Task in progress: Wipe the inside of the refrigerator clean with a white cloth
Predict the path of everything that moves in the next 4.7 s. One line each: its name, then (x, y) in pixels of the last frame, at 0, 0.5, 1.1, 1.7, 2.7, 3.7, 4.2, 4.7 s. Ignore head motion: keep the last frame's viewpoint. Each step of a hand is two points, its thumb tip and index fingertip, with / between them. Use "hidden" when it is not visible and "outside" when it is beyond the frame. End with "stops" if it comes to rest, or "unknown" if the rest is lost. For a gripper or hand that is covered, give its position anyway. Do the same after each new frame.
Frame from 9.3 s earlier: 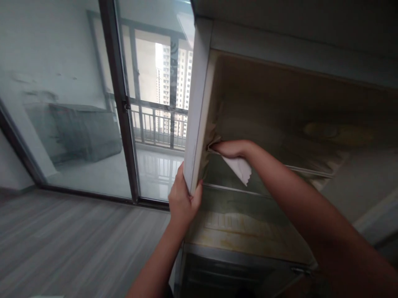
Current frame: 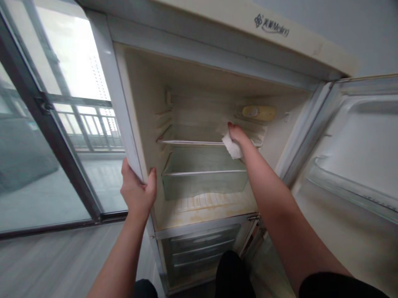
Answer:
white cloth: (232, 146) (232, 136) (232, 126) (249, 129) (251, 112) (237, 110) (240, 123) (261, 132)

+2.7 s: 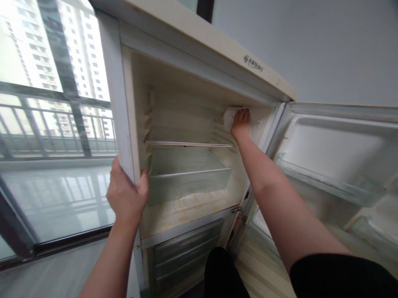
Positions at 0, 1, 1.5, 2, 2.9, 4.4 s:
white cloth: (231, 118) (218, 116) (220, 127) (239, 136) (239, 122) (235, 169)
right hand: (236, 121)/(238, 111) (213, 120)/(214, 119) (219, 133)/(216, 134) (226, 138)/(229, 135) (246, 116)/(252, 107) (228, 166)/(229, 160)

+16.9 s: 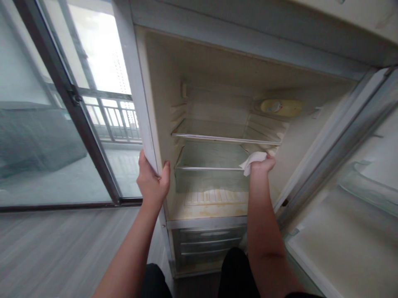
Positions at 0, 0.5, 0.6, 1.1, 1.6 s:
white cloth: (252, 161) (239, 154) (237, 153) (230, 153) (219, 206)
left hand: (168, 164)/(144, 148) (167, 164)/(144, 149) (167, 164)/(145, 149) (166, 164)/(143, 149) (209, 208)/(211, 201)
right hand: (267, 152)/(267, 157) (244, 141)/(244, 141) (241, 141)/(242, 141) (225, 151)/(224, 147) (229, 188)/(222, 186)

